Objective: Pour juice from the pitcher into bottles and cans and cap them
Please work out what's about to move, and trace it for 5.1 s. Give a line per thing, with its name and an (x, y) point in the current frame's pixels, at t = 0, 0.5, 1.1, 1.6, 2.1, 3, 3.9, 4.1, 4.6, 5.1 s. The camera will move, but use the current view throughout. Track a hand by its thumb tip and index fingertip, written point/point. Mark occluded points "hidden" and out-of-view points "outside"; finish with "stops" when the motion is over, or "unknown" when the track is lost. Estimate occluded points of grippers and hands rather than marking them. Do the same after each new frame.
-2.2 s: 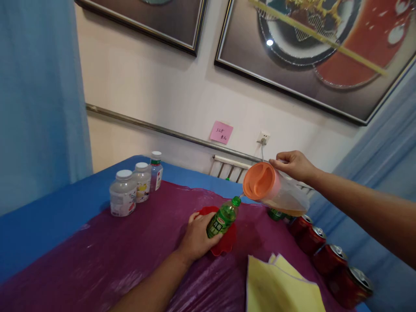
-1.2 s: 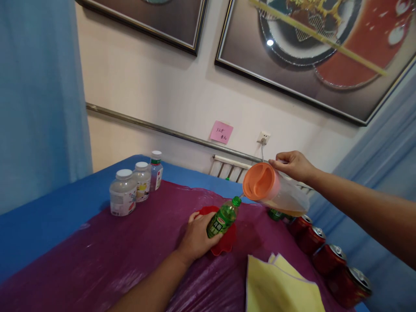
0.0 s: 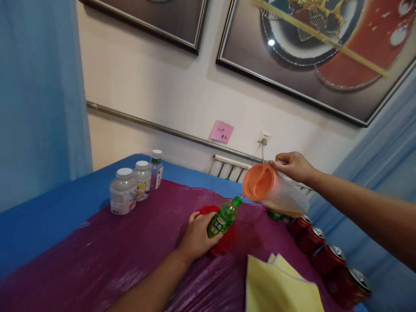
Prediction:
clear pitcher with orange lid: (275, 190) (274, 191) (271, 194) (262, 204) (259, 205) (254, 208) stops
green plastic bottle: (223, 218) (223, 219) (223, 218) (220, 216) (217, 213) (229, 222) (288, 236) (301, 239) (292, 212) (294, 216)
left hand: (220, 235)/(220, 216) (221, 236)/(220, 216) (221, 235)/(221, 216) (219, 230)/(216, 213) (217, 223)/(212, 209) (224, 234)/(223, 215) (212, 210)/(208, 202) (213, 211)/(209, 205) (214, 210)/(210, 207) (215, 212)/(211, 209)
right hand: (267, 162)/(284, 170) (266, 163)/(284, 170) (266, 167)/(281, 174) (277, 175)/(283, 188) unknown

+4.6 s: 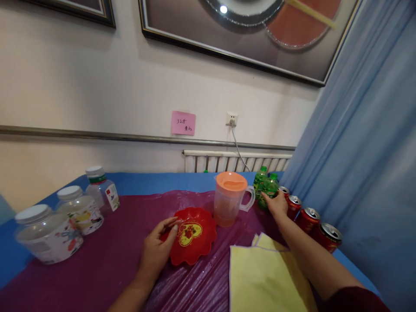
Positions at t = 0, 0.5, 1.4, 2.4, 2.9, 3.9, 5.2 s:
clear bottle with white and pink label: (50, 237) (50, 237) (50, 237) (49, 242) (96, 239) (171, 233) (172, 234)
white bottle cap: (32, 213) (32, 213) (32, 213) (34, 221) (95, 224) (200, 231) (201, 234)
left hand: (178, 224)/(176, 219) (180, 225)/(179, 221) (135, 217)/(136, 213) (66, 250)/(10, 254) unknown
right hand: (263, 192)/(272, 192) (268, 202)/(273, 199) outside outside (197, 297)/(186, 287) (197, 236)/(196, 229) (199, 241)/(196, 225)

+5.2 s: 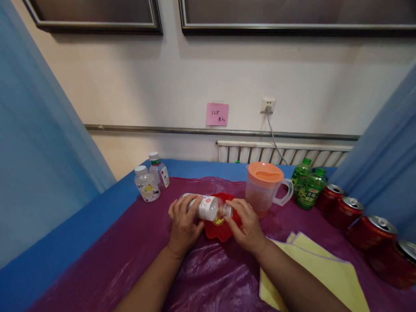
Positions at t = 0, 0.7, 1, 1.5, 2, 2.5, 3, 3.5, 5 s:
clear pitcher with orange lid: (263, 189) (263, 189) (263, 189) (263, 189) (263, 189) (262, 184) (259, 178) (251, 175) (247, 172)
clear bottle with white and pink label: (206, 208) (160, 193) (170, 195) (189, 200) (206, 206) (208, 208) (211, 208) stops
white bottle cap: (230, 211) (192, 223) hidden hidden hidden (180, 224) stops
left hand: (201, 215)/(203, 199) (174, 199)/(158, 194) unknown
right hand: (228, 217)/(226, 204) (191, 226)/(195, 220) (178, 230)/(182, 222) (263, 245)/(259, 240) (285, 182)/(283, 185) (281, 162)/(287, 177) (256, 145)/(275, 155) (237, 148)/(260, 153) (228, 149)/(253, 148)

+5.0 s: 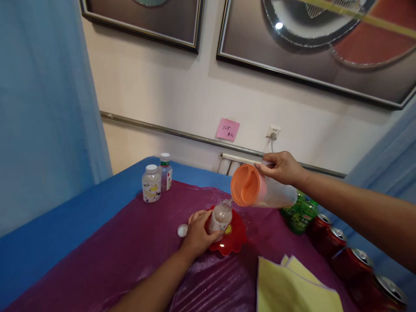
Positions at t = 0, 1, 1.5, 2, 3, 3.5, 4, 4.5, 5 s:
clear pitcher with orange lid: (263, 188) (264, 189) (264, 189) (264, 189) (262, 190) (260, 191) (258, 197) (263, 206) (268, 208)
right hand: (255, 165)/(275, 169) (254, 165)/(276, 167) (254, 165)/(275, 167) (254, 165)/(275, 167) (253, 166)/(274, 168) (252, 168)/(271, 171) (260, 174)/(276, 181) (284, 192)/(284, 205) (303, 216)/(303, 215)

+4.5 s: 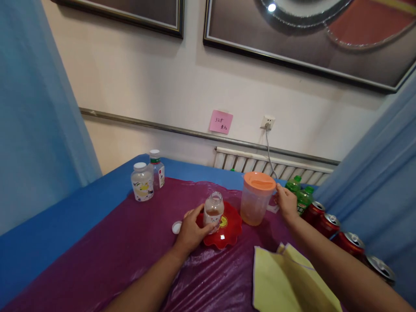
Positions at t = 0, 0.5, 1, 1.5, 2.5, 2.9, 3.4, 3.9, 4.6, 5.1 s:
clear bottle with white and pink label: (213, 213) (211, 211) (181, 190) (177, 194) (209, 218) (212, 225) stops
white bottle cap: (177, 227) (177, 227) (177, 227) (189, 220) (222, 201) (226, 204) (226, 204) (225, 203) stops
left hand: (213, 223)/(206, 205) (213, 220)/(205, 205) (186, 200)/(173, 189) (181, 200)/(170, 192) (209, 231)/(205, 209) (212, 239)/(209, 214) stops
right hand: (277, 183)/(277, 196) (295, 206)/(296, 205) (198, 245)/(195, 233) (174, 239)/(166, 234) (222, 208)/(224, 195) (226, 213)/(225, 200) (220, 214)/(222, 197) (232, 206)/(225, 193) (228, 202)/(229, 191) (223, 207)/(225, 194)

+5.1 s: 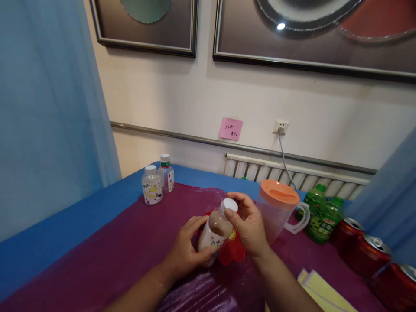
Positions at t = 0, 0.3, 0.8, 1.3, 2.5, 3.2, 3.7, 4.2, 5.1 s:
clear bottle with white and pink label: (216, 231) (216, 233) (216, 232) (216, 232) (216, 232) (284, 235) (346, 239) (344, 241) (354, 254)
white bottle cap: (229, 205) (229, 208) (228, 208) (228, 208) (228, 207) (310, 207) (363, 220) (360, 220) (368, 232)
left hand: (214, 247)/(213, 221) (214, 248)/(215, 222) (214, 247)/(213, 221) (213, 247)/(213, 220) (213, 245)/(211, 220) (203, 219)/(203, 202) (209, 220)/(206, 205) (212, 223)/(211, 211) (172, 200)/(170, 198)
right hand: (224, 211)/(228, 197) (222, 213)/(229, 202) (237, 211)/(230, 189) (241, 208)/(232, 188) (220, 212)/(230, 195) (281, 229)/(288, 210) (336, 225)/(359, 229) (341, 227)/(367, 229) outside

